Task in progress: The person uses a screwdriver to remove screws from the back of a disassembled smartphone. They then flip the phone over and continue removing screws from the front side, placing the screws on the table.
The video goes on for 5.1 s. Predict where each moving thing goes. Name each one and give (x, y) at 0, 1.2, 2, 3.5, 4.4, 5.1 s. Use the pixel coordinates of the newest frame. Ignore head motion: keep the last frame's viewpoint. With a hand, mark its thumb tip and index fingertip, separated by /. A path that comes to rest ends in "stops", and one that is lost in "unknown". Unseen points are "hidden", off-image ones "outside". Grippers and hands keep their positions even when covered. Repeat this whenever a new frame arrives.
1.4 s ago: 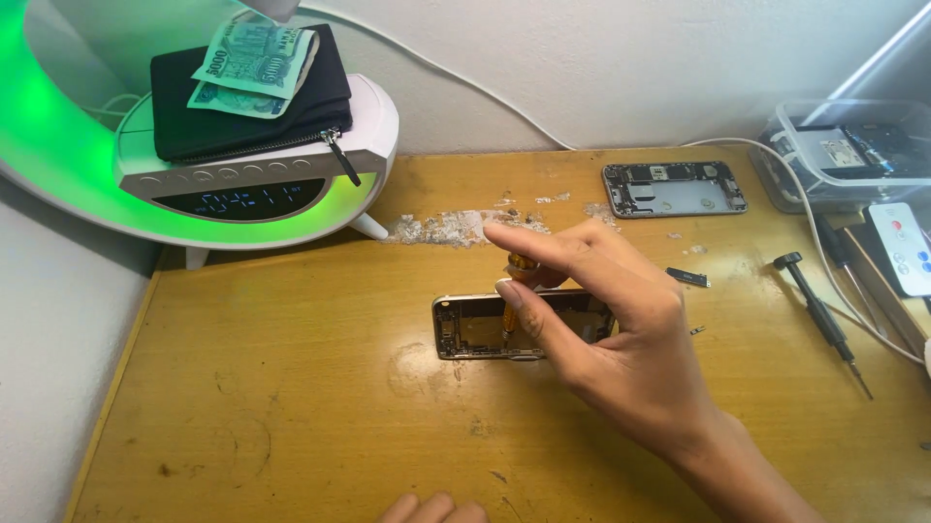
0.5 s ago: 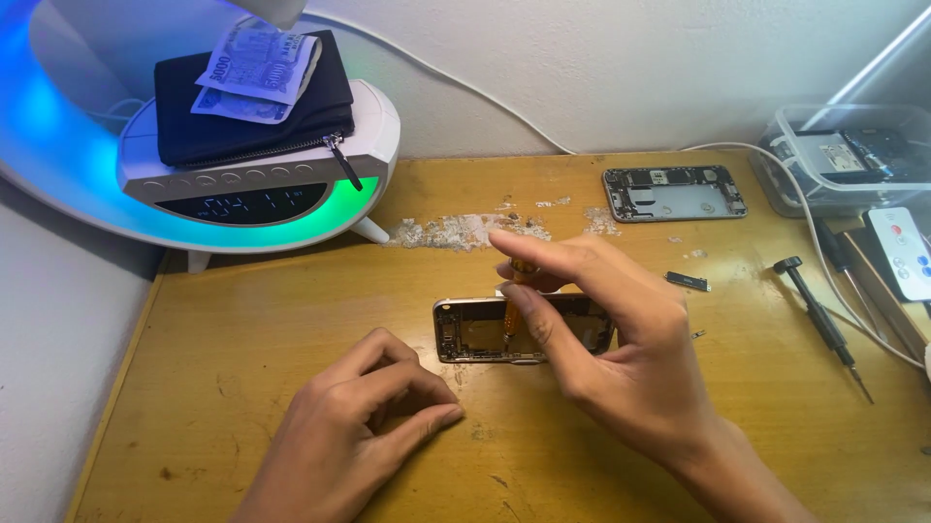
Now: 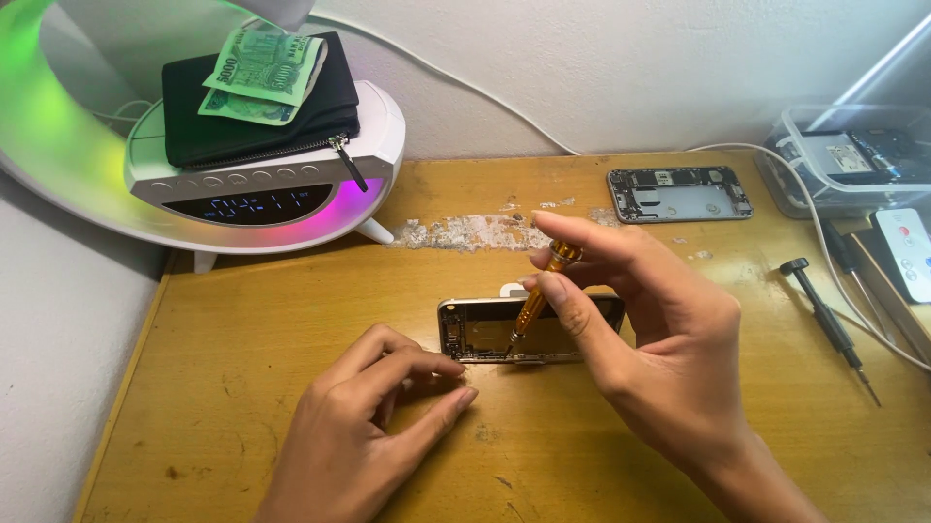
orange precision screwdriver: (537, 298) (509, 302) (503, 303) (503, 303) (477, 307) (475, 304)
left hand: (470, 399)/(462, 384) (463, 405)/(458, 402) (469, 406)/(457, 400) (440, 349)/(444, 345) stops
right hand: (543, 287)/(545, 217) (512, 298)/(515, 246) (503, 299)/(506, 252) (509, 293)/(508, 254) (465, 288)/(442, 248) (455, 296)/(444, 245)

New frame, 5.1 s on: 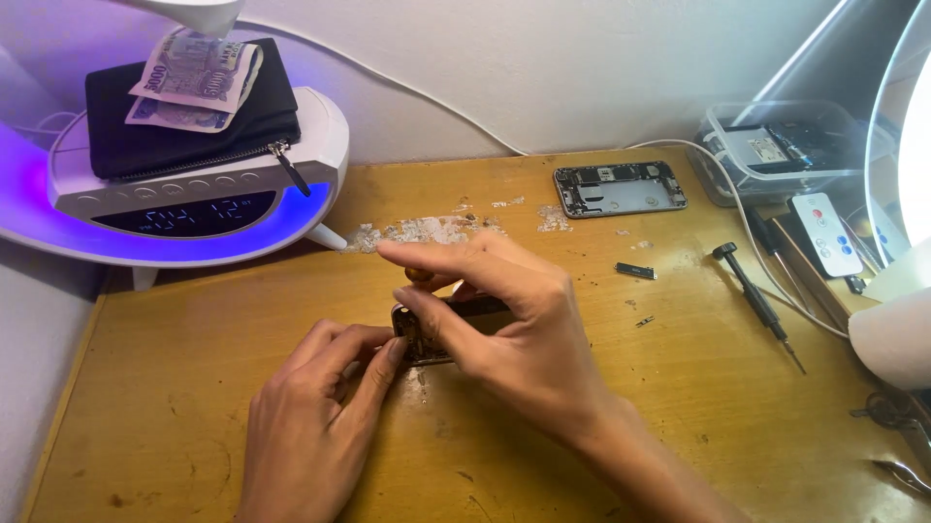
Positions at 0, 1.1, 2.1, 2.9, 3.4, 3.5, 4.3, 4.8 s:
orange precision screwdriver: (423, 302) (431, 298) (435, 300) (438, 302) (438, 305) (439, 305) (455, 298) (481, 285)
left hand: (399, 348)/(404, 354) (401, 350)/(404, 355) (400, 355)/(400, 351) (393, 354)/(378, 367) (395, 354)/(380, 373) (395, 356)/(380, 374) (426, 403)/(422, 390) (426, 404)/(421, 402)
right hand: (403, 296)/(389, 246) (398, 303)/(386, 256) (414, 294)/(406, 253) (420, 297)/(416, 255) (419, 294)/(416, 257) (420, 294)/(417, 257) (440, 284)/(445, 239) (467, 264)/(476, 219)

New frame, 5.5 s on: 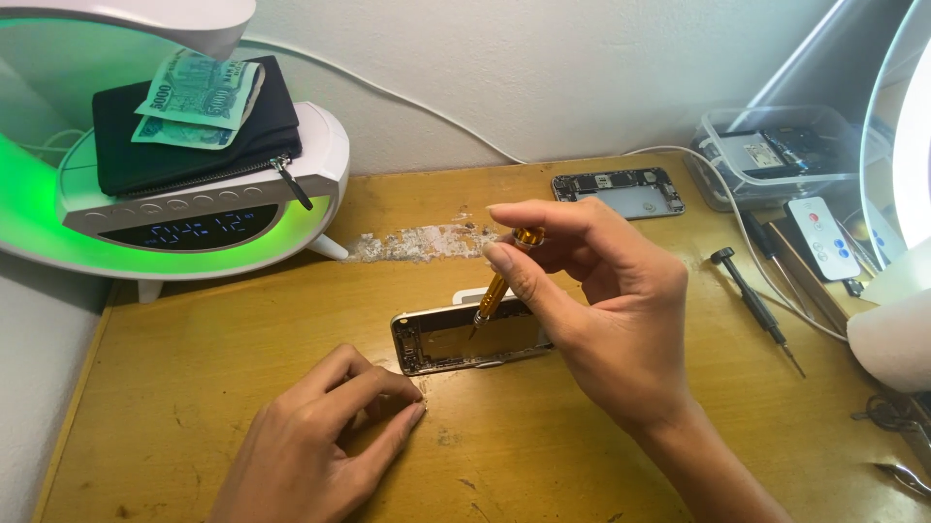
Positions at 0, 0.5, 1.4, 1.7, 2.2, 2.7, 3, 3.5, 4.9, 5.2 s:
orange precision screwdriver: (500, 282) (515, 270) (533, 261) (566, 265) (614, 261) (628, 258) (622, 261) (622, 260) (565, 224) (564, 154)
gold open smartphone housing: (480, 334) (480, 334) (480, 334) (480, 334) (480, 334) (480, 334) (480, 334) (480, 334) (356, 263) (381, 299)
white plastic phone stand: (471, 296) (471, 296) (471, 296) (471, 296) (471, 296) (471, 296) (471, 296) (471, 296) (480, 278) (493, 193)
left hand: (418, 413)/(414, 408) (416, 405)/(410, 405) (431, 393)/(397, 403) (384, 366)/(360, 376) (366, 332)/(359, 340) (350, 319)/(359, 338) (369, 329)/(355, 340) (368, 329)/(368, 314) (288, 294)/(295, 284) (318, 307)/(322, 278)
right hand: (494, 254)/(500, 217) (509, 239)/(519, 197) (527, 221)/(534, 184) (542, 211)/(550, 172) (594, 189)/(593, 166) (606, 184)/(601, 164) (597, 190)/(594, 170) (594, 191)/(590, 171) (502, 287)/(495, 250) (510, 202)/(516, 167)

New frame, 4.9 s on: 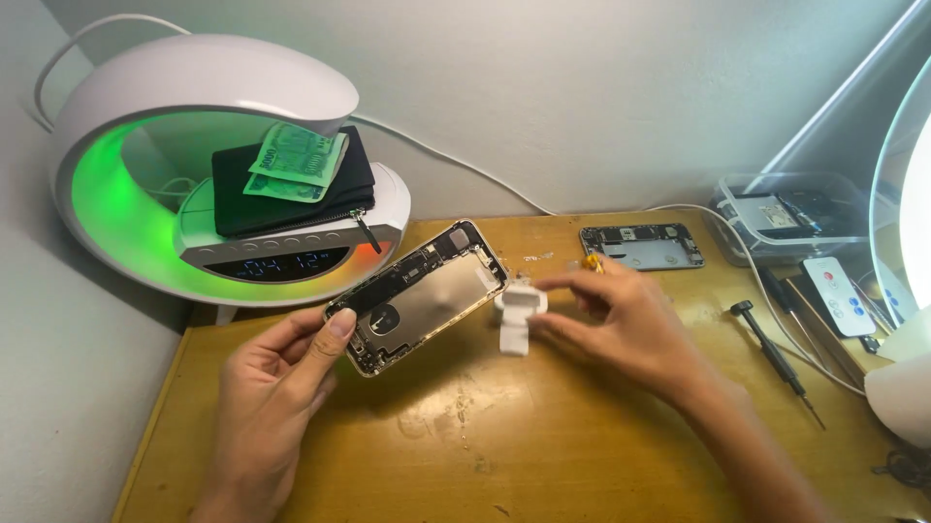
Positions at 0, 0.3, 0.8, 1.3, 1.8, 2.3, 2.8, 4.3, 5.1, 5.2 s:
orange precision screwdriver: (594, 270) (592, 207) (618, 267) (515, 334) (495, 356) (494, 356) (465, 374) (482, 364) (504, 338) (508, 337)
gold open smartphone housing: (417, 298) (438, 329) (505, 363) stops
white plastic phone stand: (518, 315) (529, 240) stops
left hand: (352, 321)/(356, 313) (377, 334)/(378, 309) (466, 374)/(453, 318) (471, 414)/(456, 326) (457, 408)/(454, 331) (459, 406)/(453, 330) (456, 404)/(462, 353) (462, 410)/(456, 334) (469, 404)/(474, 365) (469, 394)/(467, 389)
right hand: (535, 324)/(529, 291) (543, 248)/(548, 216) (599, 267)/(595, 200) (491, 342)/(528, 280) (471, 367)/(492, 309) (468, 367)/(489, 311) (448, 383)/(457, 334) (464, 373)/(478, 321) (492, 362)/(526, 284) (495, 359)/(531, 283)

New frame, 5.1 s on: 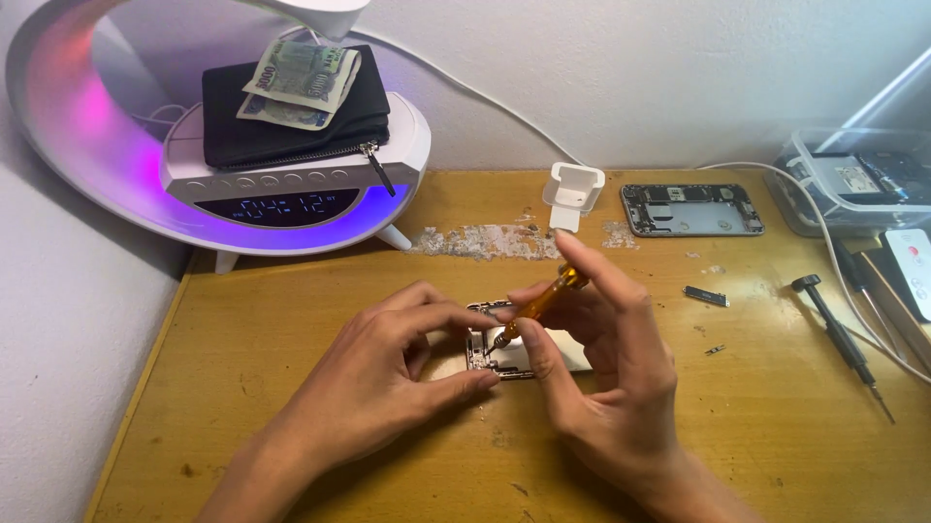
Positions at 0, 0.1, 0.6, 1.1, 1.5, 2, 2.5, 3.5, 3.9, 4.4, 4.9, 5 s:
orange precision screwdriver: (540, 305) (544, 304) (531, 309) (528, 308) (527, 309) (503, 308) (514, 304) (517, 301) (516, 308) (540, 297) (548, 292) (549, 292)
left hand: (493, 377)/(500, 334) (492, 366)/(490, 360) (450, 391)/(429, 386) (452, 392)/(432, 382) (469, 337)/(434, 344) (484, 338)/(443, 339) (481, 341)/(440, 335) (483, 342)/(451, 344) (481, 344)/(450, 346) (481, 345)/(461, 336) (465, 354)/(458, 350) (454, 358)/(447, 354)
right hand: (523, 332)/(571, 241) (527, 329)/(576, 241) (517, 325)/(550, 248) (516, 324)/(549, 247) (513, 327)/(546, 250) (491, 328)/(505, 264) (495, 325)/(511, 252) (505, 323)/(536, 241) (498, 329)/(528, 247) (510, 320)/(559, 237) (520, 310)/(576, 232) (518, 312)/(575, 234)

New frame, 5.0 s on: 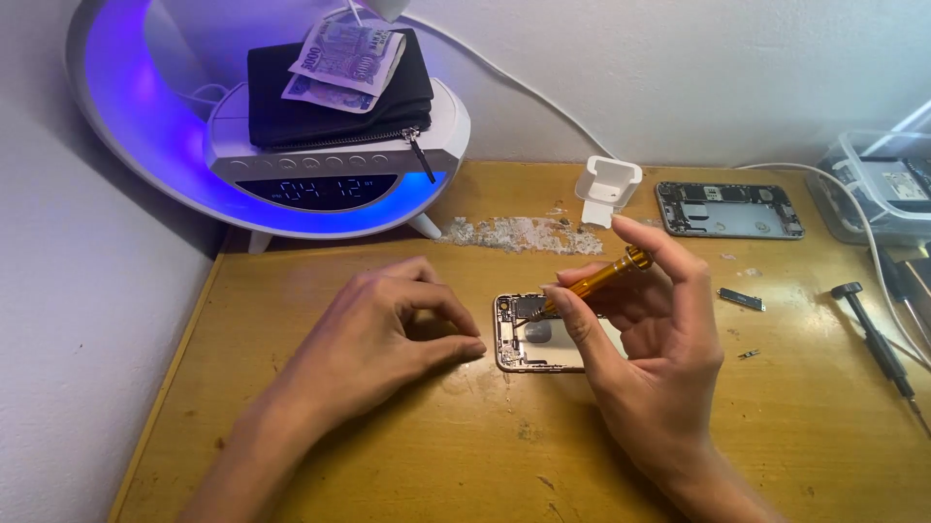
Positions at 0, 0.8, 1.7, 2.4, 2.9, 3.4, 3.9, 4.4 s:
orange precision screwdriver: (586, 285) (574, 291) (572, 296) (572, 299) stops
left hand: (482, 347)/(475, 343) (489, 342)/(479, 334) (536, 384)/(510, 320) (536, 378)/(516, 328) stops
right hand: (554, 304)/(617, 227) (546, 305)/(590, 230) (543, 306)/(583, 235) (544, 312)/(580, 241) (543, 319)/(576, 250) (542, 316)/(576, 250) (543, 314)/(580, 246) (544, 311)/(583, 246)

